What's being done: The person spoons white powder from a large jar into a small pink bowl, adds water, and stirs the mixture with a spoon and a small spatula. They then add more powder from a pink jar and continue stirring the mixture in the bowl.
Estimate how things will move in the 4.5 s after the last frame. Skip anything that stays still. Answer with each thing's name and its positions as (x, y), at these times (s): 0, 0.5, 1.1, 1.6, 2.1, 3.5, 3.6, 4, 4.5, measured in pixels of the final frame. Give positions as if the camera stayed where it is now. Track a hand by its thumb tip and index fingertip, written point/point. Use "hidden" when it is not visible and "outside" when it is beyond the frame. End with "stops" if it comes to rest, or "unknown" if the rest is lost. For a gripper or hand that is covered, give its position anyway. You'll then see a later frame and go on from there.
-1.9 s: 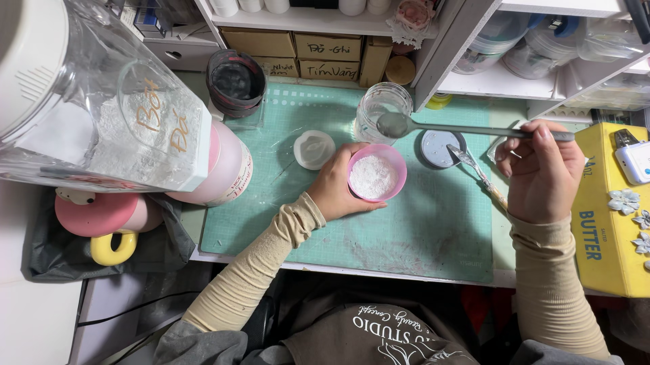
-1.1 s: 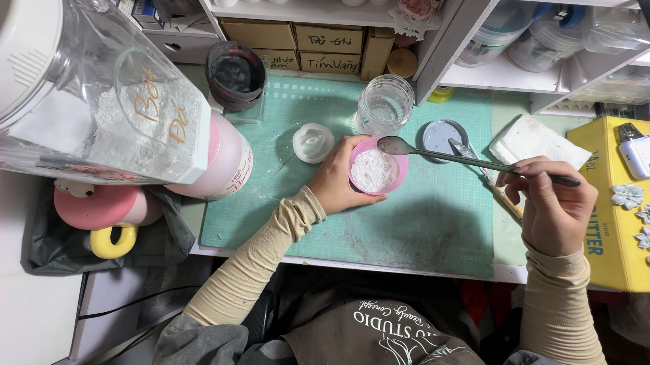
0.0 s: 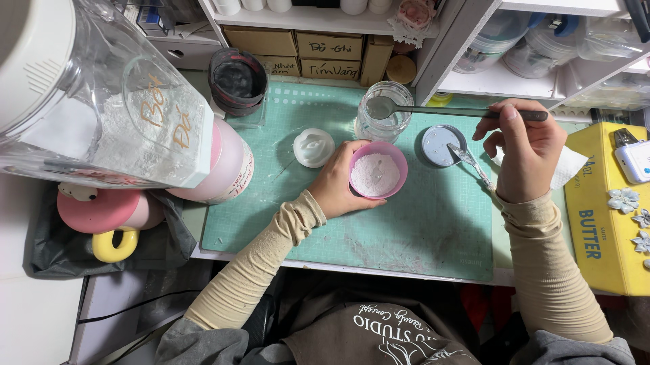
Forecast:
small pink bowl: (378, 170) (391, 155) (377, 138) (395, 128) (408, 133) (379, 148) (379, 147) (384, 139) (393, 143)
long grey spoon: (457, 112) (484, 89) (463, 120) (499, 82) (491, 69) (471, 125) (480, 112) (471, 74) (481, 73)
left hand: (382, 205)/(369, 145) (397, 191)/(382, 125) (380, 169)/(368, 112) (399, 158)/(388, 105) (409, 168)/(398, 111) (382, 180)/(371, 123) (383, 180)/(372, 123) (387, 170)/(376, 112) (397, 177)/(385, 114)
right hand: (508, 110)/(494, 116) (557, 83)/(540, 89) (518, 118)/(504, 124) (554, 79)/(542, 87) (537, 68)/(525, 76) (533, 122)/(519, 129) (542, 109)/(531, 116) (519, 68)/(508, 77) (549, 65)/(533, 71)

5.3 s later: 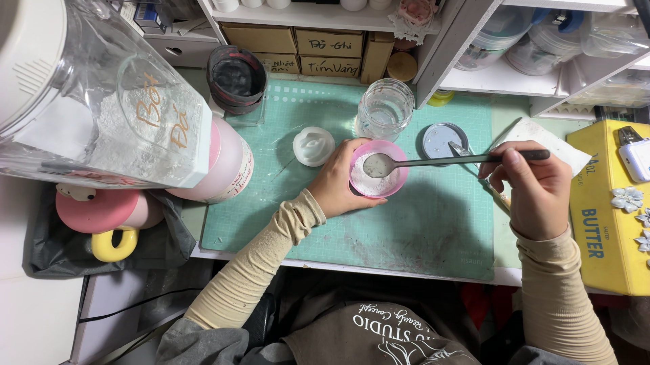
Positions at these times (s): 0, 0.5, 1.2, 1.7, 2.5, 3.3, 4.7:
small pink bowl: (379, 169) (385, 156) (375, 187) (390, 200) (360, 186) (381, 206) (415, 237)
long grey spoon: (457, 159) (476, 139) (469, 119) (512, 132) (473, 178) (503, 139) (552, 179)
left hand: (383, 203)/(370, 142) (389, 187)/(377, 129) (381, 224)/(367, 157) (395, 240)/(380, 166) (368, 219)/(354, 158) (380, 245)/(379, 176) (411, 275)/(412, 205)
right hand: (510, 154)/(496, 158) (530, 134)/(516, 141) (531, 116)/(516, 123) (606, 131)/(587, 143) (532, 176)/(519, 183) (574, 149)/(558, 157) (638, 191)/(616, 195)

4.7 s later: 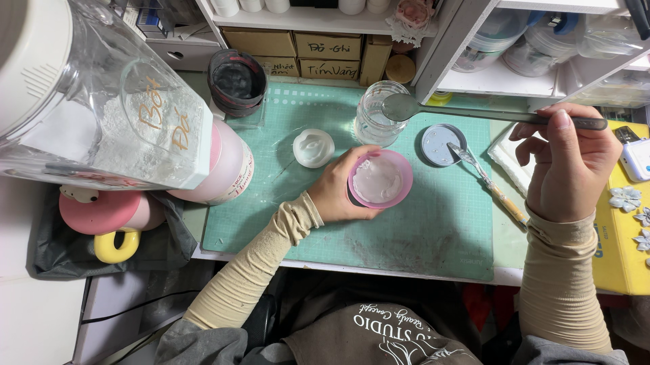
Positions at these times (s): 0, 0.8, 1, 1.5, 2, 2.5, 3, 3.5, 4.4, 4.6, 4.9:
small pink bowl: (381, 179) (377, 180) (378, 181) (421, 199) (429, 200) (391, 197) (346, 211) (335, 223) (332, 219) (332, 218) (341, 214)
long grey spoon: (495, 115) (496, 123) (500, 126) (563, 143) (570, 137) (510, 120) (441, 140) (438, 168) (451, 174) (436, 160) (412, 162)
left hand: (378, 215)/(377, 149) (378, 215)/(375, 150) (381, 217)/(375, 152) (421, 235)/(414, 167) (434, 240)/(425, 167) (400, 238)/(385, 163) (353, 252)/(339, 176) (341, 264)/(327, 190) unknown
right hand: (561, 115)/(545, 122) (560, 123)/(546, 129) (567, 128)/(551, 136) (644, 146)/(624, 158) outside/(631, 146) (577, 118)/(561, 122) (509, 139)/(493, 138) (518, 175)/(501, 181) (523, 182)/(509, 189) (499, 168)/(486, 173) (463, 166)/(451, 169)

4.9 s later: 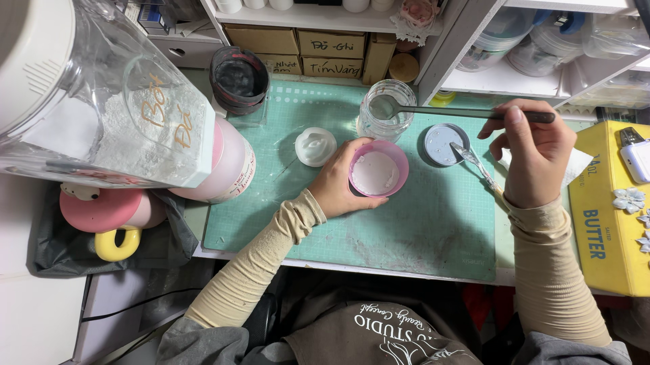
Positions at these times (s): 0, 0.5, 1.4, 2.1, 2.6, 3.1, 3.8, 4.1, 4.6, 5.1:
small pink bowl: (388, 167) (399, 163) (394, 141) (394, 152) (397, 153) (395, 154) (396, 150) (395, 148) stops
long grey spoon: (462, 112) (475, 108) (471, 131) (478, 114) (489, 125) (485, 131) (467, 154) (462, 146) stops
wooden-handled metal spatula: (486, 177) (486, 177) (486, 177) (486, 177) (486, 177) (486, 177) (486, 177) (484, 174) (536, 159) (459, 150)
right hand: (513, 110)/(499, 116) (528, 104)/(516, 105) (517, 128)/(506, 134) (529, 118)/(520, 122) (518, 143)/(512, 140) (512, 161)/(507, 155) (475, 206)/(479, 185) (508, 190)/(519, 175) (558, 166)/(554, 167) (480, 115)/(470, 120)

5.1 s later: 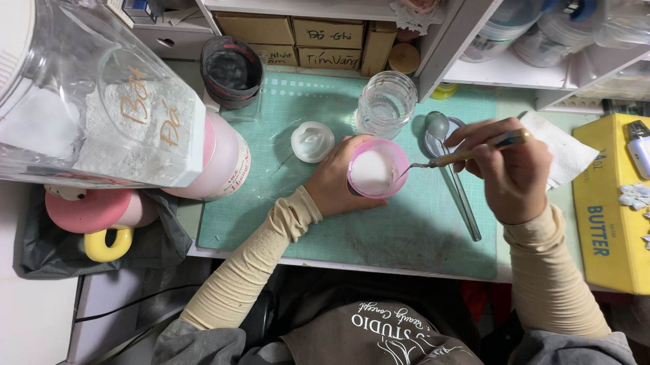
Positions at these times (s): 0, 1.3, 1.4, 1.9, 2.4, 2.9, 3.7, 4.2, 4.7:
wooden-handled metal spatula: (457, 156) (447, 150) (435, 153) (419, 157) (407, 134) (423, 165) (433, 148) (437, 139) (418, 156)
left hand: (383, 206)/(373, 137) (385, 196)/(374, 123) stops
right hand: (486, 140)/(472, 145) (459, 115)/(458, 138) (450, 123)/(451, 138) (423, 141)/(432, 145) (399, 132)/(400, 127) (407, 147)/(424, 144) (439, 111)/(441, 126) (431, 106)/(442, 120) (405, 133)/(422, 138)

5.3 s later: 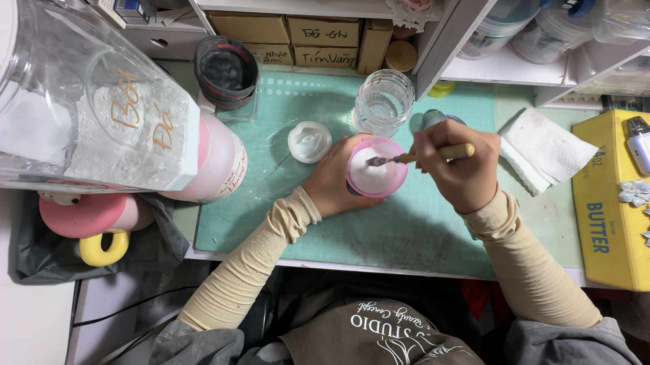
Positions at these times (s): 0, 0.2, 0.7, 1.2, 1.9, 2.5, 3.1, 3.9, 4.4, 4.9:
wooden-handled metal spatula: (419, 156) (428, 153) (423, 161) (426, 150) (425, 162) (404, 158) (430, 182) (432, 169) (442, 165) (402, 189)
right hand: (422, 134)/(429, 148) (424, 130)/(430, 145) (421, 132)/(429, 148) (428, 127)/(434, 144) (423, 132)/(432, 150) (401, 177)/(395, 162) (424, 169)/(436, 177) (435, 153)/(442, 167) (431, 151)/(439, 159) (392, 210)/(390, 197)

